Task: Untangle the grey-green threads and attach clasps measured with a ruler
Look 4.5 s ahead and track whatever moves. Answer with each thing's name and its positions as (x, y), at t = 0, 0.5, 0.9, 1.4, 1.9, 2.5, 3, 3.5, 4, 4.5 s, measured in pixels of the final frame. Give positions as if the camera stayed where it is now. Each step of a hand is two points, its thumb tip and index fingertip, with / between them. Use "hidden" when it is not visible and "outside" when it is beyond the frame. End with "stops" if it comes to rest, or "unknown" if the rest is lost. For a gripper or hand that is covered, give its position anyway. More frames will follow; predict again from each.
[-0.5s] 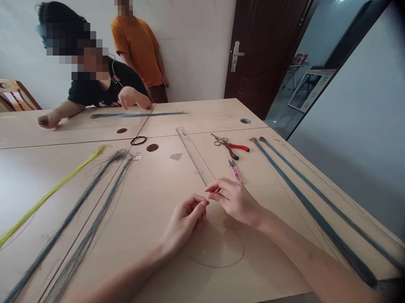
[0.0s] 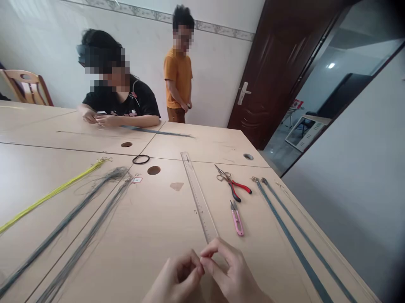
left hand: (207, 262)/(200, 278) (209, 261)/(201, 274) (206, 269)/(201, 282) (202, 263)/(201, 272) (204, 263)/(201, 271) (206, 264)/(200, 274) (206, 268)/(202, 278) (206, 270)/(202, 283) (206, 272)/(201, 284) (202, 267)/(201, 276)
right hand: (205, 259)/(203, 263) (208, 254)/(206, 259) (208, 261)/(204, 264) (202, 257)/(198, 255) (203, 259)/(200, 262) (205, 262)/(204, 268) (208, 267)/(209, 275) (209, 269)/(210, 279) (210, 270)/(209, 279) (213, 246)/(205, 237)

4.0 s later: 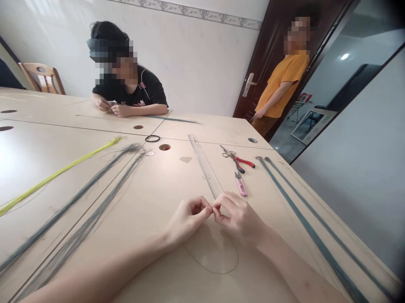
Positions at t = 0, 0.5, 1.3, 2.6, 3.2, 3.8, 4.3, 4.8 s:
clear plastic ruler: (205, 167) (204, 168) (218, 218) hidden (320, 170) (206, 140) (209, 141) (197, 144)
single grey-green thread with metal clasp: (223, 273) (220, 271) (203, 270) (206, 278) (213, 276) (210, 267) stops
left hand: (215, 206)/(211, 217) (211, 204)/(211, 212) (202, 194)/(202, 201) (209, 204)/(208, 211) (212, 206)/(210, 216) (214, 208)/(212, 219) (214, 209)/(212, 219) (213, 212)/(210, 221)
right hand: (218, 207)/(217, 213) (220, 197)/(213, 193) (242, 289)/(230, 259) unknown

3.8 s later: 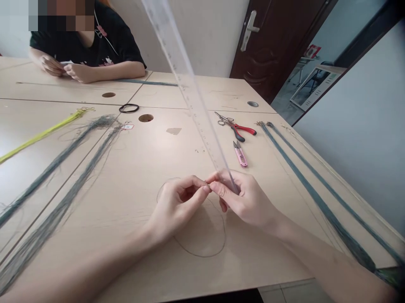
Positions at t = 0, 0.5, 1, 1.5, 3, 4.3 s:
clear plastic ruler: (193, 97) (196, 100) (180, 106) (218, 115) (244, 182) (243, 182)
single grey-green thread with metal clasp: (206, 256) (205, 254) (205, 254) (203, 253) (188, 236) (190, 235)
left hand: (208, 186)/(207, 198) (208, 187)/(207, 198) (207, 190)/(204, 201) (203, 184)/(200, 195) (205, 195)/(213, 200) (206, 196)/(214, 201)
right hand: (212, 183)/(206, 188) (211, 185)/(213, 192) (212, 188)/(215, 195) (225, 180)/(225, 190) (234, 194)/(243, 185) (235, 195)/(246, 184)

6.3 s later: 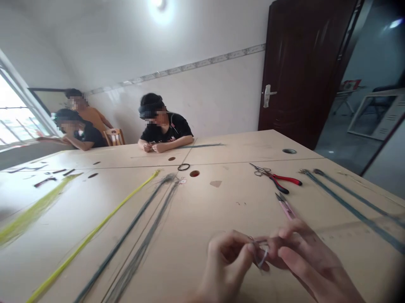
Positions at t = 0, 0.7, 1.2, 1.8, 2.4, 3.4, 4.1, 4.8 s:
clear plastic ruler: (332, 240) (333, 244) (320, 248) stops
single grey-green thread with metal clasp: (212, 236) (253, 302) (250, 293) stops
left hand: (258, 244)/(258, 259) (254, 249)/(262, 259) (256, 254)/(264, 261) (258, 255)/(266, 263) (256, 254)/(263, 262) (256, 255)/(262, 261) (255, 256)/(263, 263) (256, 256)/(264, 264)
right hand: (282, 241)/(283, 240) (286, 255)/(289, 244) (290, 261)/(293, 248) stops

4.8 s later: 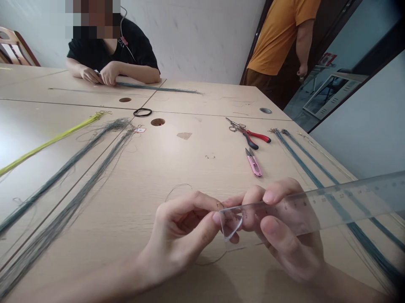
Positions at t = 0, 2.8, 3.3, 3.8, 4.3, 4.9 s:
clear plastic ruler: (316, 209) (382, 197) (330, 210) (328, 210) stops
single grey-green thread with metal clasp: (208, 264) (178, 187) (207, 270) stops
left hand: (224, 218)/(234, 228) (221, 213)/(225, 229) (225, 216)/(234, 230) (223, 215)/(234, 228) stops

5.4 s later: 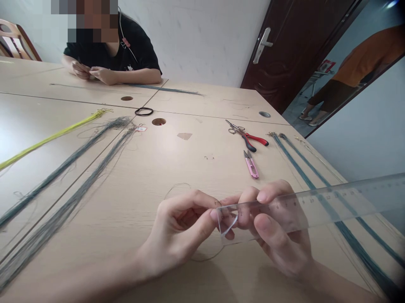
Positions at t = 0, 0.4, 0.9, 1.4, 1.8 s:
clear plastic ruler: (313, 208) (312, 207) (314, 206) (245, 147) (234, 171)
single grey-green thread with metal clasp: (204, 260) (203, 260) (204, 260) (222, 266) (233, 255)
right hand: (259, 217)/(268, 207) (260, 218)/(269, 208) (263, 217)/(268, 205) (245, 178)/(245, 192) (237, 190)/(246, 204)

